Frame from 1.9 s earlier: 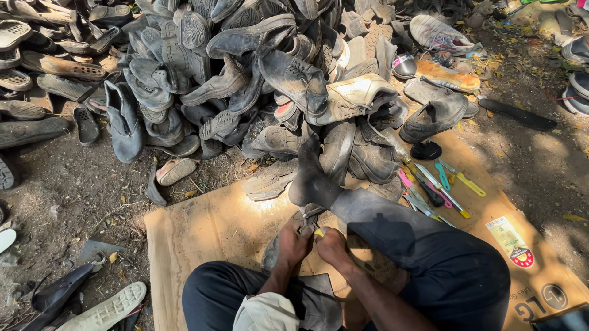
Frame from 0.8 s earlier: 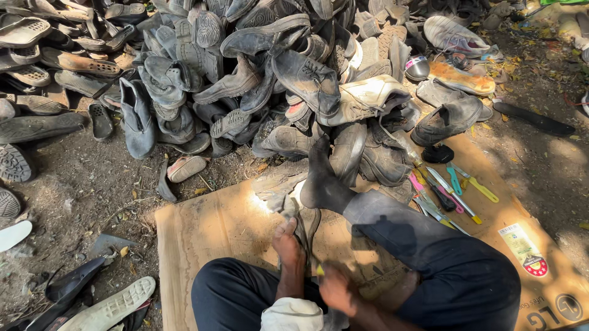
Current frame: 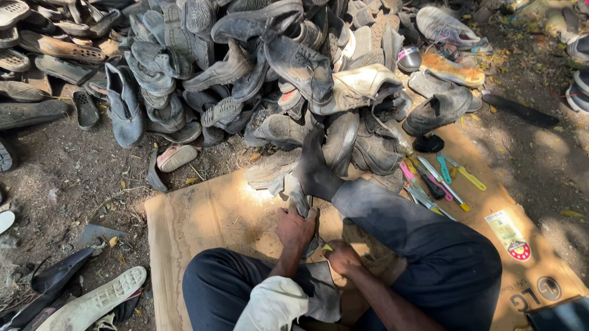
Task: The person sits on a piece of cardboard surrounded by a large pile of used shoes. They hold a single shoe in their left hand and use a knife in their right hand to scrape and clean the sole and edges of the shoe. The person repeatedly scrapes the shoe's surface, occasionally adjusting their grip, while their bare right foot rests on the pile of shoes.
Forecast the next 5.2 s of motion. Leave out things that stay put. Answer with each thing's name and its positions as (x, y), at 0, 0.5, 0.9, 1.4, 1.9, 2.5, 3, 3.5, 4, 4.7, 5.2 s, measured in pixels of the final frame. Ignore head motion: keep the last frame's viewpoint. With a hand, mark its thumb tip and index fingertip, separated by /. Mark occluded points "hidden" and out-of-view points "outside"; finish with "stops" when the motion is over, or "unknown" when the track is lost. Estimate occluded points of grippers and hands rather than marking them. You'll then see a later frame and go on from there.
yellow-handled knife: (326, 246) (318, 266) (319, 267) (332, 253) hidden hidden (339, 272) (325, 231) (325, 242) (343, 226) (333, 225)
worn grey shoe upper: (298, 202) (299, 207) (297, 215) (288, 216) (285, 225) (282, 230) (235, 236) (292, 213) (243, 199) hidden hidden
brown shoe sole: hidden hidden hidden (303, 230) (303, 230) (303, 230) (303, 230) (303, 230) (303, 230) (306, 227) (73, 130)
left hand: (314, 213)/(294, 208) (302, 201)/(301, 198) (287, 199)/(296, 198) (295, 205)/(292, 204) (278, 221)/(275, 217) (283, 230)/(279, 222) (248, 233)/(241, 220) (309, 231)/(291, 203) (245, 225)/(244, 226) (309, 232)/(309, 237) (83, 192)/(92, 171)
right hand: (321, 248)/(324, 246) (313, 264)/(315, 270) (316, 277)/(320, 274) (330, 264)/(331, 257) (305, 223)/(302, 216) (319, 249)/(309, 235) (354, 266)/(344, 250) (331, 239)/(330, 228) (333, 248)/(330, 236) (346, 238)/(345, 228) (337, 239)/(338, 231)

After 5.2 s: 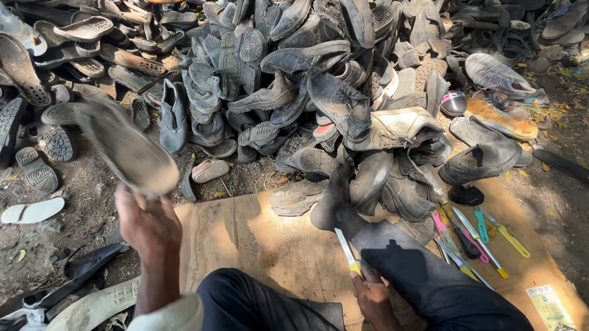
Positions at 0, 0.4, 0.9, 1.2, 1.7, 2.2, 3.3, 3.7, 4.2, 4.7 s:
yellow-handled knife: (351, 260) (360, 264) (351, 258) (360, 264) (345, 270) (334, 263) (325, 263) (322, 273) (316, 279) (320, 295)
dusty grey shoe: (297, 197) (304, 195) (289, 227) (288, 223) (299, 238) (296, 241) (298, 238) (296, 238) (301, 241) (307, 245)
left hand: (124, 195)/(135, 177) (289, 216)/(288, 193) (274, 229)/(261, 236) (310, 245)/(290, 231) (300, 242)/(299, 236) (303, 247)/(299, 243) (305, 249)/(304, 240) (309, 249)/(308, 244) (312, 250)/(311, 246) (312, 245)/(310, 235)
right hand: (352, 276)/(355, 267) (364, 276)/(363, 267) (352, 274)/(354, 263) (361, 276)/(359, 268) (349, 285)/(348, 274) (339, 270)/(342, 266) (328, 266)/(331, 273) (327, 280)/(327, 281) (315, 280)/(316, 287) (323, 306)/(323, 314)

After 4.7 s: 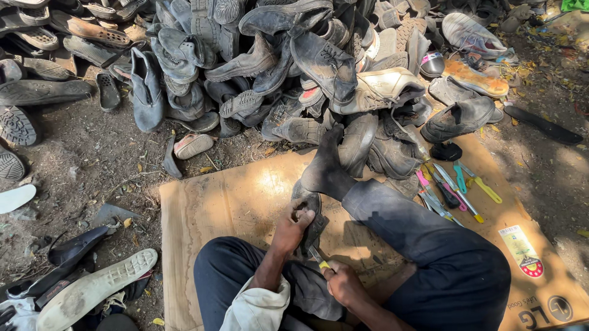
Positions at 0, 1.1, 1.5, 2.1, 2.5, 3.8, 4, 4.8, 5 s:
yellow-handled knife: (320, 261) (350, 253) (345, 238) (341, 237) (338, 240) (336, 231) (329, 226) (321, 223) (321, 223)
dusty grey shoe: (306, 214) (315, 208) (314, 208) (323, 204) (325, 207) (311, 225) (303, 221) (295, 219) (296, 214)
left hand: (311, 214)/(309, 204) (334, 223)/(335, 221) (331, 224)/(333, 218) (333, 224)/(340, 222) (334, 215)/(331, 215) (331, 234)/(329, 231) (324, 217)/(316, 220) (306, 202)/(301, 207) (306, 201)/(304, 208)
right hand: (324, 270)/(324, 278) (353, 265)/(351, 271) (345, 243)/(348, 246) (344, 257)/(346, 256) (335, 249)/(341, 243) (335, 241)/(337, 240) (327, 230)/(329, 230) (322, 229)/(325, 227) (322, 231)/(326, 231)

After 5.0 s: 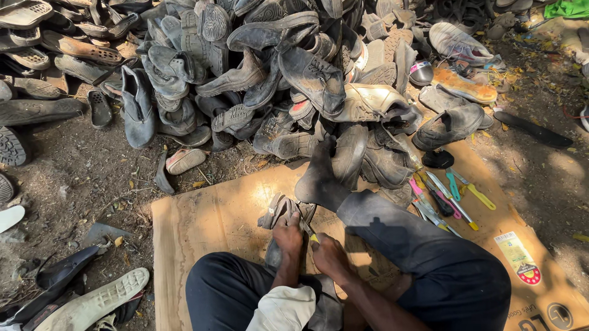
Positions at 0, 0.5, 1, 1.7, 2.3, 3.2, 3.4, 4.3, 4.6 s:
yellow-handled knife: (312, 236) (314, 251) (312, 255) (311, 239) (318, 249) (326, 263) (324, 283) hidden hidden
dusty grey shoe: (286, 228) (284, 229) (278, 227) (287, 220) (288, 219) (297, 224) (298, 223) (279, 230) (280, 237)
left hand: (296, 214)/(294, 221) (289, 218)/(292, 222) (270, 215)/(270, 215) (301, 230)/(298, 230) (303, 229)/(299, 232) (298, 223)/(300, 224) (294, 229)/(297, 224) (285, 237)/(279, 237) (285, 244)/(278, 243)
right hand: (313, 244)/(317, 243) (315, 257)/(317, 252) (312, 270)/(312, 266) (310, 244)/(313, 241) (316, 257)/(320, 250) (325, 272)/(327, 272) (323, 280)/(326, 277) (303, 230)/(301, 222) (323, 263)/(314, 247)

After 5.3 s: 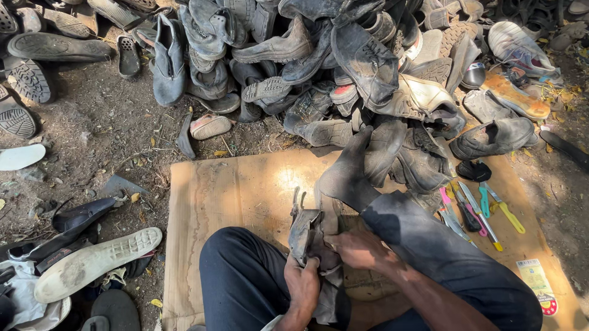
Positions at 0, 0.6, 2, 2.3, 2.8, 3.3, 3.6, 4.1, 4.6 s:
yellow-handled knife: hidden (349, 239) (365, 238) (362, 224) (352, 235) (352, 226) (343, 233) (346, 225) (336, 241)
dusty grey shoe: (311, 241) (301, 205) (259, 235) hidden hidden hidden hidden hidden hidden
dark shoe sole: (329, 216) (329, 216) (329, 216) (329, 216) (328, 231) hidden hidden hidden hidden
grey strapped sandal: (327, 133) (327, 133) (327, 133) (327, 133) (327, 133) (327, 133) (333, 132) (306, 178) (305, 188)
left hand: (315, 260)/(313, 246) (329, 215)/(305, 209) (266, 233)/(246, 226) (219, 229)/(204, 226) (321, 233)/(324, 236) (207, 77)/(201, 76) (308, 123)/(312, 137) (282, 204)/(264, 182) (297, 195)/(296, 194)
right hand: (345, 252)/(332, 247) (356, 248)/(354, 239) (353, 256)/(354, 237) (353, 237)/(357, 234) (341, 254)/(346, 251) (343, 243)/(345, 233) (342, 238)/(344, 229) (338, 239)/(341, 233) (334, 253)/(335, 251)

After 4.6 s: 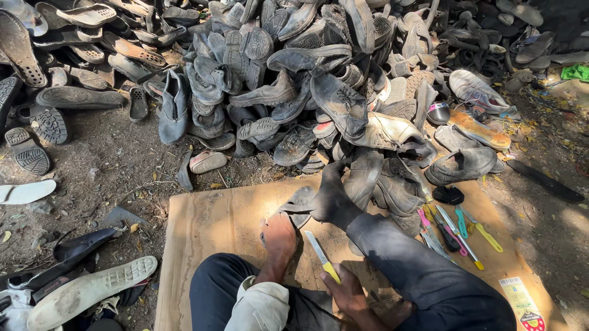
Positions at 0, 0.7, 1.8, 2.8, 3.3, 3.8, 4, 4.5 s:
yellow-handled knife: (325, 263) (314, 232) (304, 237) (313, 260) (308, 289) (311, 268) (313, 271) (322, 272)
grey strapped sandal: (294, 211) (293, 217) (295, 213) (305, 220) (312, 223) (315, 224) (314, 226) (317, 234)
left hand: (288, 220)/(287, 219) (295, 234)/(290, 233) (296, 227)/(296, 222) (317, 230)/(317, 227) (320, 229)/(320, 226) (320, 224)/(319, 216) (306, 254)/(312, 248) (307, 249)/(314, 247)
right hand: (322, 275)/(325, 273) (318, 239)/(321, 236) (305, 242)/(310, 248) (313, 270)/(314, 271) (310, 287)/(311, 286) (308, 276)/(304, 280) (310, 275)/(306, 278) (318, 276)/(315, 277)

